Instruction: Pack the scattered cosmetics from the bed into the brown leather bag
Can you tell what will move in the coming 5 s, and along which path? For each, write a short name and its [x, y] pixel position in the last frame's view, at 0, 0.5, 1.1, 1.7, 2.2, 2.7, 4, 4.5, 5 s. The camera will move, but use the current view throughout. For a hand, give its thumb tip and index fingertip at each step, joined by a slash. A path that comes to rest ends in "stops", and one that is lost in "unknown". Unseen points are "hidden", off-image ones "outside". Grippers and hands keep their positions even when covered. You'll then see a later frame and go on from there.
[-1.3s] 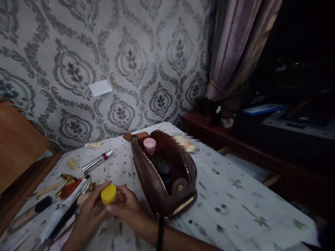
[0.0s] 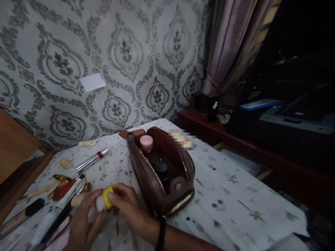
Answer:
small jar with yellow lid: [105, 199] [101, 202] [107, 202] [101, 197] [110, 194] [107, 213] hidden hidden [109, 212]
small pale yellow tube: [88, 143] [88, 143] [88, 143] [88, 143] [88, 143] [88, 143] [91, 143] [92, 143] [89, 170]
left hand: [102, 209]/[101, 193] [101, 208]/[95, 190] [104, 216]/[104, 192] [96, 202]/[104, 186] [92, 192]/[94, 184] [102, 198]/[106, 189] [91, 146]/[90, 141] [91, 149]/[93, 145] [54, 175]/[59, 174]
right hand: [109, 193]/[107, 195] [92, 219]/[92, 192] [94, 219]/[93, 199] [99, 208]/[99, 186] [111, 194]/[115, 184] [110, 214]/[107, 202] unknown

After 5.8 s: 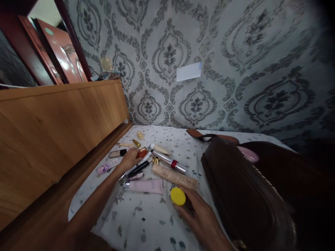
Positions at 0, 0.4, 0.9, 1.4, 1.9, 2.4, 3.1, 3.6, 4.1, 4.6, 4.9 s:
white bottle with silver cap: [128, 171] [128, 171] [128, 171] [128, 171] [129, 169] [126, 166] [156, 183] [187, 213] [191, 197] [198, 193] [198, 192]
red-orange teardrop bottle: [141, 153] [134, 152] [158, 180] [171, 203] [163, 200] [166, 202] [172, 207] stops
left hand: [142, 158]/[140, 155] [135, 156]/[134, 153] [156, 188]/[156, 178] [168, 216]/[169, 196] [123, 177]/[124, 173] [122, 166]/[121, 162] [153, 180]/[153, 172] [197, 231]/[191, 202] [134, 186]/[138, 184] [165, 181]/[170, 170] [166, 178]/[167, 169]
right hand: [179, 202]/[176, 188] [179, 199]/[177, 188] [184, 196]/[181, 187] [182, 196]/[175, 194] [176, 206]/[168, 199] [178, 204]/[174, 194] [178, 206]/[176, 195] [179, 210]/[173, 196] [181, 199]/[179, 192] [187, 194]/[185, 189] [186, 193]/[185, 187]

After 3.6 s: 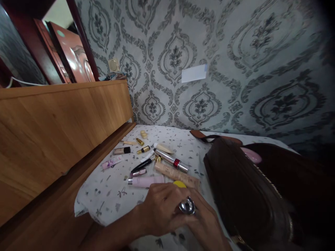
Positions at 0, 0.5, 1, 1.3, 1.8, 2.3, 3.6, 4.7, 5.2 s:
white bottle with silver cap: [187, 206] [192, 192] [200, 189] [200, 189] [199, 188] [201, 187] [238, 245] outside outside
black cosmetic tube: [141, 166] [141, 166] [138, 168] [137, 166] [136, 163] [132, 167] stops
slim pink lip gloss: [139, 173] [139, 173] [136, 173] [134, 174] [131, 174] [134, 173] stops
brown leather bag: [264, 194] [264, 194] [264, 194] [264, 194] [264, 194] [264, 194] [264, 194] [264, 194] [287, 195]
left hand: [197, 219]/[192, 194] [137, 181]/[141, 179] [167, 177]/[172, 167] [168, 175]/[169, 167] [136, 168]/[139, 164] [171, 210]/[179, 197] [201, 242]/[208, 217] outside/[296, 240] unknown
right hand: [179, 204]/[174, 191] [182, 194]/[181, 188] [188, 190]/[186, 185] [187, 189]/[186, 184] [187, 190]/[185, 185] [189, 188]/[188, 185] [265, 243]/[252, 206] outside outside

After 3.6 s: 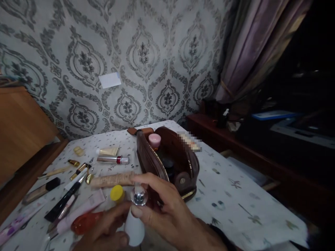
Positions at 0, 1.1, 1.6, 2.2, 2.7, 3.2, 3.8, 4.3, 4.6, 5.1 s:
white bottle with silver cap: [137, 218] [185, 150] [185, 157] [184, 175] [182, 174] [182, 173] [180, 171] [180, 168] stops
left hand: [122, 235]/[133, 204] [185, 217]/[174, 180] unknown
right hand: [132, 211]/[128, 186] [189, 139]/[187, 132] [183, 149]/[177, 140] [186, 171]/[185, 172] [185, 171]/[184, 170] [191, 169]/[186, 170] [187, 166]/[184, 168] [185, 168]/[184, 170] [192, 183]/[184, 181] [198, 185]/[186, 179]

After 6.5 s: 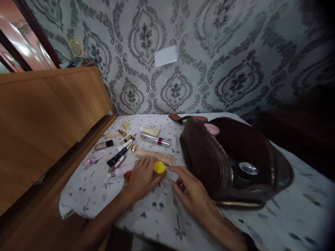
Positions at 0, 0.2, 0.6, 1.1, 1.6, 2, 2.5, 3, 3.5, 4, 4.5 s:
small jar with yellow lid: [159, 169] [157, 165] [159, 168] [161, 173] [165, 176] [165, 174] [164, 173] [163, 171] [167, 178] [321, 182] [259, 156]
left hand: [161, 173]/[159, 162] [160, 170]/[159, 163] [159, 174]/[159, 159] [166, 184]/[164, 164] [170, 187]/[167, 164] [168, 185]/[164, 161] [166, 183]/[163, 159] [162, 179]/[159, 158] [165, 183]/[156, 160] [213, 170]/[235, 156] [206, 163]/[228, 160]
right hand: [173, 179]/[165, 170] [163, 167]/[161, 159] [158, 174]/[158, 162] [162, 174]/[158, 164] [161, 180]/[156, 165] [162, 179]/[157, 163] [158, 180]/[156, 162] [160, 179]/[159, 165] [164, 184]/[165, 172] [327, 188]/[320, 164] [264, 160]/[255, 149]

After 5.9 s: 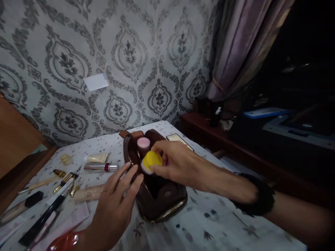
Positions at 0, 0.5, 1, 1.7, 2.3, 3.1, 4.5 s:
small jar with yellow lid: [151, 162] [151, 161] [156, 147] [159, 160] [154, 157] [148, 152] [139, 155]
right hand: [153, 166]/[154, 162] [153, 162]/[151, 157] [156, 149]/[158, 146] [159, 158]/[158, 159] [162, 160]/[161, 162] [152, 152]/[150, 149] [138, 151]/[142, 157]

